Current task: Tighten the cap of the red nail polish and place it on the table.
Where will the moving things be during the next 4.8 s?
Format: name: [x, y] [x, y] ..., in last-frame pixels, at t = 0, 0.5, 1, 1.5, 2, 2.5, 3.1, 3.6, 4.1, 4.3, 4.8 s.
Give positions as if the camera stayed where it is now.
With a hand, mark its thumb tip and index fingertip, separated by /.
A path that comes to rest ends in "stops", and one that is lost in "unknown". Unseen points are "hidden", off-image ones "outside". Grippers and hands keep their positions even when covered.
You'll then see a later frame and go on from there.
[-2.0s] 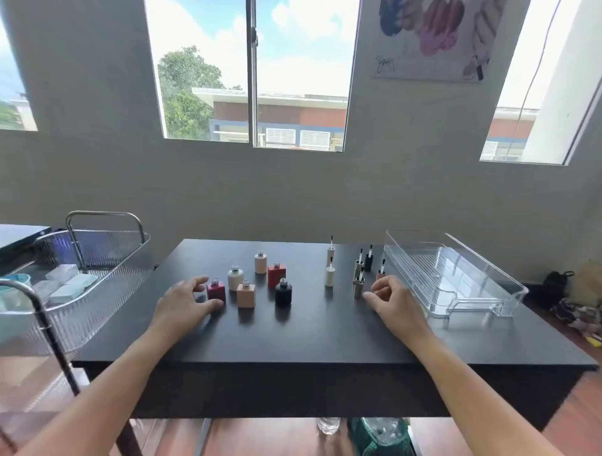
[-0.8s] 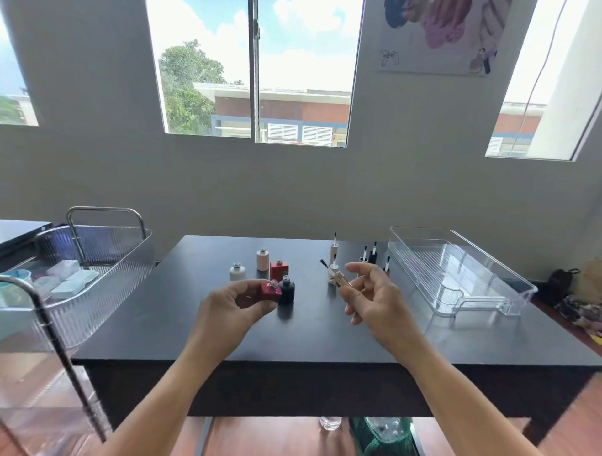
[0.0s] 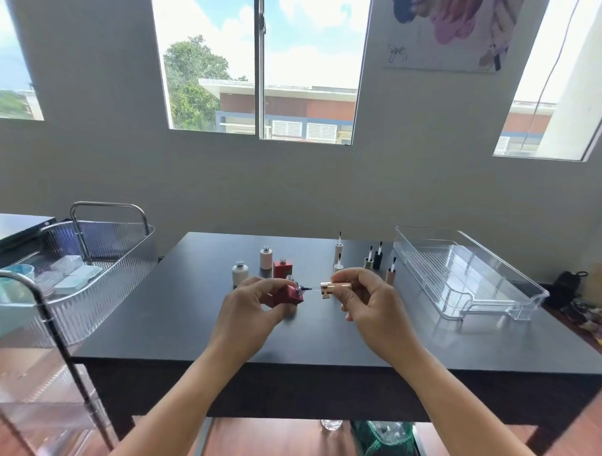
dark red square nail polish bottle: [291, 295] [297, 297] [297, 298] [293, 298] [295, 302] [298, 304] [300, 308] [301, 317] [308, 311] [316, 309] [333, 314]
rose gold brush cap: [331, 289] [325, 288] [320, 294] [319, 296] [319, 300] [320, 306] [324, 305] [325, 314] [325, 300] [329, 296] [337, 297]
left hand: [295, 308]/[295, 284] [301, 311]/[299, 288] [301, 311]/[304, 292] [299, 311]/[300, 290] [301, 315]/[301, 294] [302, 316]/[305, 296] [307, 320]/[307, 297] [311, 327]/[308, 309] [319, 320]/[310, 302] [315, 318]/[301, 285] [296, 296]/[287, 276]
right hand: [332, 288]/[331, 280] [330, 291]/[329, 275] [324, 284]/[335, 298] [322, 304]/[327, 286] [331, 289]/[337, 310] [331, 296]/[341, 321] [328, 302]/[336, 304] [329, 311]/[339, 317] [321, 297]/[324, 296] [329, 286]/[333, 292] [332, 285]/[341, 290]

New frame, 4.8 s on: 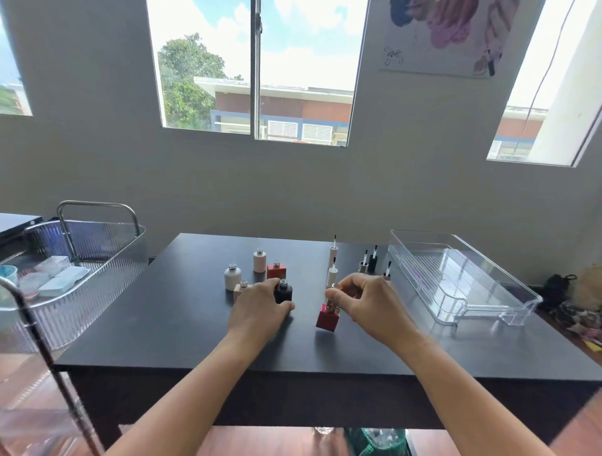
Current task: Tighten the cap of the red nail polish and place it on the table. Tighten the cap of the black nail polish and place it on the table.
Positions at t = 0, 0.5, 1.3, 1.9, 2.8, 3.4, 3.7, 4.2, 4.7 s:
black nail polish bottle: [283, 292] [286, 297] [286, 289] [287, 288] [286, 293] [285, 293] [285, 292] [291, 290] [296, 294]
black brush cap: [372, 263] [372, 263] [371, 263] [379, 242] [323, 272] [319, 272] [311, 273] [313, 278] [316, 284]
left hand: [290, 300]/[281, 280] [295, 304]/[285, 288] [295, 299]/[284, 279] [296, 298]/[287, 279] [297, 302]/[291, 280] [298, 302]/[290, 278] [298, 303]/[293, 278] [304, 300]/[298, 272] [308, 305]/[303, 277]
right hand: [326, 290]/[335, 295] [322, 297]/[334, 296] [376, 268]/[377, 254] [377, 245]/[384, 241] [326, 274]/[320, 266] [324, 274]/[316, 267] [320, 270]/[306, 256] [312, 251]/[337, 277] [321, 266]/[339, 283]

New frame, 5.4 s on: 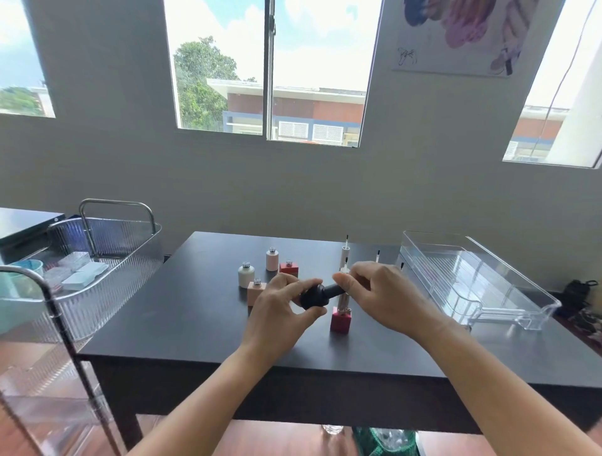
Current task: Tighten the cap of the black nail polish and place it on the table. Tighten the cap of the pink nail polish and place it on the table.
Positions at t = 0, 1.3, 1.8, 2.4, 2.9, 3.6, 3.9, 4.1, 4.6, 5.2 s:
black nail polish bottle: [313, 297] [311, 304] [310, 308] [308, 309] [312, 310] [308, 318] stops
black brush cap: [333, 291] [336, 302] [335, 303] [310, 291] stops
pink square nail polish bottle: [255, 292] [255, 292] [255, 292] [255, 292] [255, 292] [256, 293] [256, 294] [259, 296] [279, 288] [282, 291]
pink brush cap: [401, 270] [401, 270] [401, 270] [401, 270] [398, 284] [398, 284] [371, 275] [358, 277] [325, 278] [319, 285]
left hand: [322, 309]/[321, 279] [322, 316]/[322, 286] [323, 319]/[320, 290] [317, 316]/[311, 300] [320, 316]/[315, 299] [265, 298]/[249, 273] [263, 303]/[252, 280] [265, 300]/[253, 289] [291, 294]/[282, 284] [295, 297]/[290, 282]
right hand: [338, 273]/[354, 293] [334, 300]/[349, 308] [335, 296]/[347, 306] [400, 259]/[401, 269] [389, 286]/[394, 287] [390, 285]/[390, 286] [368, 277]/[368, 265] [356, 279]/[361, 271] [339, 271]/[336, 268] [333, 276]/[331, 274]

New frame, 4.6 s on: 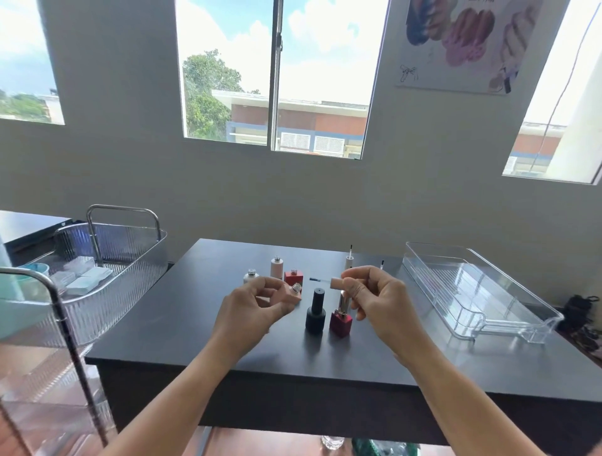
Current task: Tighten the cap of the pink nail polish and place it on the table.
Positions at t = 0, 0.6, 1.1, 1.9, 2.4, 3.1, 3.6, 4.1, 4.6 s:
pink square nail polish bottle: [287, 295] [290, 298] [297, 304] [303, 312] [301, 315] [302, 317] [303, 317] [307, 330] [315, 327]
pink brush cap: [340, 284] [335, 290] [329, 296] [329, 308] [328, 311] [328, 315] [328, 316] [331, 328] [337, 327]
left hand: [297, 302]/[288, 292] [301, 305]/[297, 290] [311, 310]/[308, 296] [316, 317]/[314, 302] [313, 321]/[310, 303] [314, 325]/[312, 306] [313, 325]/[312, 306] [314, 335]/[318, 316] [320, 330]/[319, 311]
right hand: [344, 280]/[342, 277] [339, 285]/[337, 283] [333, 296]/[334, 277] [340, 278]/[348, 320] [337, 311]/[340, 305] [333, 307]/[342, 314] [335, 313]/[342, 313] [335, 325]/[339, 324] [344, 320]/[350, 330]

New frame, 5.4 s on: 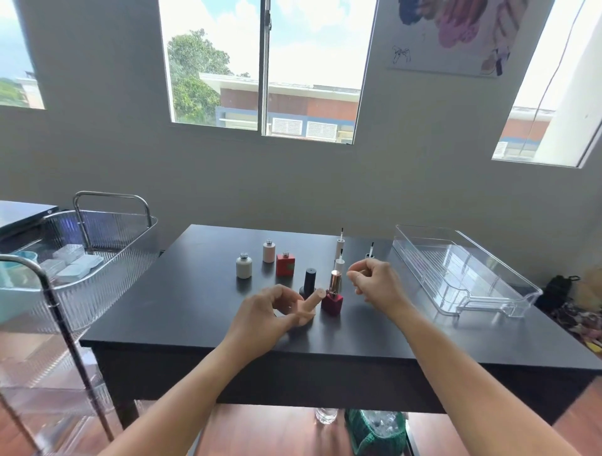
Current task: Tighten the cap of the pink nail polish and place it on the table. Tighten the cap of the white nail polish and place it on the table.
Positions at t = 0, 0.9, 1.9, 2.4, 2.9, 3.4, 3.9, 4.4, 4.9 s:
white round nail polish bottle: [244, 267] [244, 267] [248, 265] [268, 270] [274, 271] [281, 274] [286, 277] [285, 276] [290, 284]
white brush cap: [340, 266] [342, 267] [354, 256] [328, 259] [321, 264] [316, 265] [309, 274] [310, 272] [315, 279]
left hand: [309, 319]/[302, 305] [306, 311]/[296, 298] [262, 270]/[248, 265] [284, 284]/[278, 260] [290, 285]/[287, 258] [297, 288]/[290, 257] [301, 292]/[294, 265] [300, 292]/[293, 264] [303, 299]/[296, 272]
right hand: [350, 274]/[350, 275] [339, 268]/[342, 269] [350, 260]/[352, 248] [334, 259]/[329, 252] [327, 262]/[322, 258] [318, 269]/[316, 252] [320, 256]/[325, 286] [318, 280]/[322, 268] [333, 257]/[332, 290]

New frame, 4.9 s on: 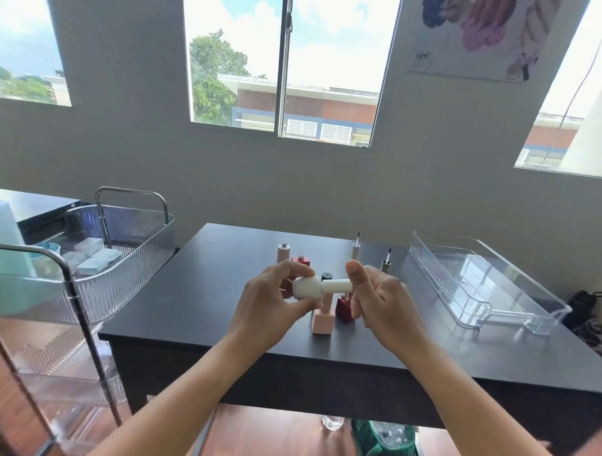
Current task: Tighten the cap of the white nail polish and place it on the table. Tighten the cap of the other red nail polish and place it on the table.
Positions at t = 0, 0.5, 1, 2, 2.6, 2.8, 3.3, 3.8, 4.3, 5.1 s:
white round nail polish bottle: [307, 289] [308, 290] [306, 287] [310, 294] [315, 294] [315, 293] [282, 281] [291, 298] stops
white brush cap: [337, 286] [337, 286] [335, 283] [339, 293] [343, 292] [344, 289] [298, 266] [293, 279] stops
gold brush cap: [385, 267] [385, 267] [385, 267] [385, 267] [385, 267] [385, 267] [385, 267] [382, 272] [381, 272] [373, 260]
left hand: [319, 304]/[313, 276] [321, 308]/[314, 277] [320, 303]/[311, 274] [322, 310]/[317, 281] [325, 309]/[317, 281] [326, 307]/[317, 280] [298, 285]/[292, 267] [302, 304]/[294, 286] [298, 274]/[292, 261] [298, 271]/[296, 263]
right hand: [353, 263]/[350, 296] [344, 286]/[346, 278] [348, 267]/[341, 285] [339, 297]/[341, 284] [344, 294]/[343, 295] [345, 291]/[346, 293] [399, 241]/[400, 249] [376, 270]/[385, 266] [376, 273]/[378, 275] [363, 265]/[364, 258]

